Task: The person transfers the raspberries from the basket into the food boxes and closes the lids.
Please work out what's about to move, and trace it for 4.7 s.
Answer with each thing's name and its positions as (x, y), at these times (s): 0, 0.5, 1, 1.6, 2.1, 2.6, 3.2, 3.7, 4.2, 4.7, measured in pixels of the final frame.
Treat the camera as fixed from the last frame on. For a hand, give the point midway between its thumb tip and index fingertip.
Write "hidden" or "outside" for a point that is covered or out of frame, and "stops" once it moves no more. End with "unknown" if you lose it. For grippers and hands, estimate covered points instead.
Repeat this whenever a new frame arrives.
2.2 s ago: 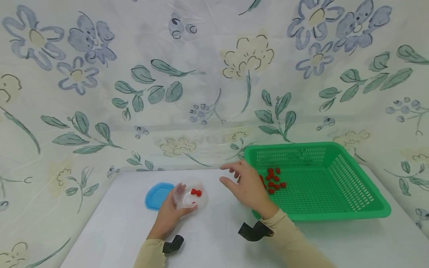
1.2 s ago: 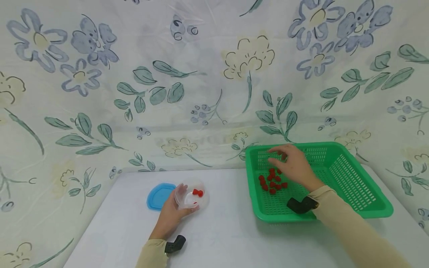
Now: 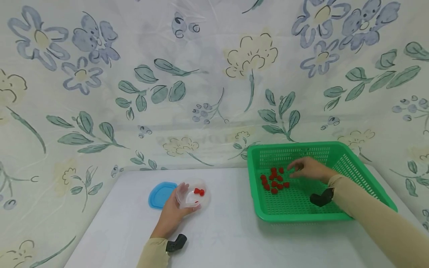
red raspberry: (286, 185) (286, 185) (287, 184) (284, 177) (284, 169) (280, 164) (263, 175) (248, 184) (227, 190) (215, 191)
right hand: (275, 172) (275, 185) (274, 186) (271, 178) (270, 170) (266, 167) (251, 175) (235, 185) (215, 191) (204, 192)

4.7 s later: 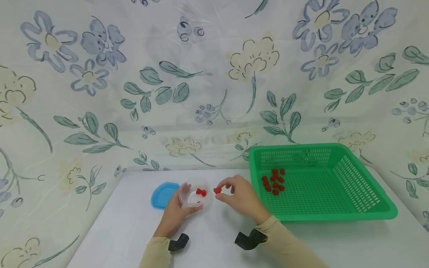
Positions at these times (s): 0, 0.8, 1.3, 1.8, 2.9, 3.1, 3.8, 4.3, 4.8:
red raspberry: (217, 191) (202, 191) (197, 192) (196, 194) (203, 195) stops
right hand: (207, 192) (191, 191) (186, 191) (187, 194) (186, 193) (186, 191) (192, 184) (215, 173) (243, 165)

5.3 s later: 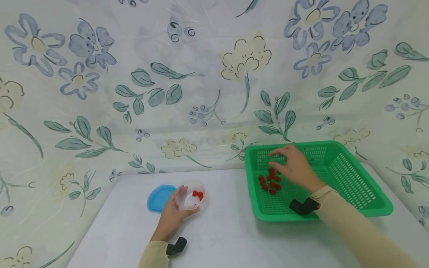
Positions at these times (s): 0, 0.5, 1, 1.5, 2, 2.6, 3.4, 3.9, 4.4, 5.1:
red raspberry: (278, 179) (278, 179) (278, 179) (278, 179) (277, 178) (278, 176) (275, 166) (267, 170) (251, 177) (223, 185)
right hand: (258, 159) (264, 161) (267, 166) (267, 176) (266, 180) (265, 178) (260, 168) (253, 172) (238, 178) (211, 188)

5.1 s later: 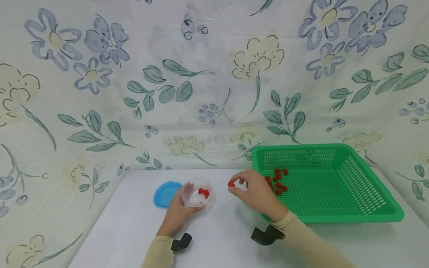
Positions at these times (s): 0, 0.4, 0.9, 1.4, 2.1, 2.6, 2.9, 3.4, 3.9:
red raspberry: (231, 184) (219, 188) (211, 189) (205, 190) (203, 192) (204, 193) (204, 195) (203, 199) (203, 199)
right hand: (218, 186) (206, 188) (199, 189) (194, 190) (191, 192) (191, 190) (192, 189) (202, 182) (221, 174)

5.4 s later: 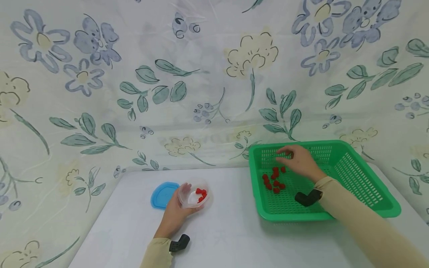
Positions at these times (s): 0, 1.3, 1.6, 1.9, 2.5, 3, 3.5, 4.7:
red raspberry: (283, 170) (283, 170) (283, 170) (283, 170) (282, 169) (283, 168) (278, 165) (251, 171)
right hand: (265, 156) (274, 166) (273, 169) (272, 171) (270, 172) (270, 168) (265, 165) (239, 174)

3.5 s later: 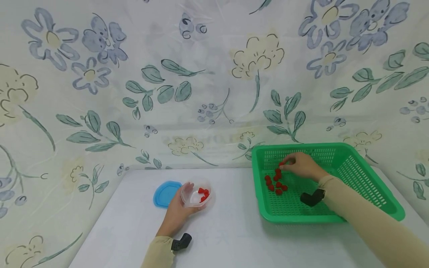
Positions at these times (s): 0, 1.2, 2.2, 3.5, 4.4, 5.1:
red raspberry: (281, 166) (255, 172) (218, 186) (202, 187) (193, 195) (193, 195)
right hand: (268, 166) (242, 174) (207, 188) (192, 187) (189, 188) (201, 181)

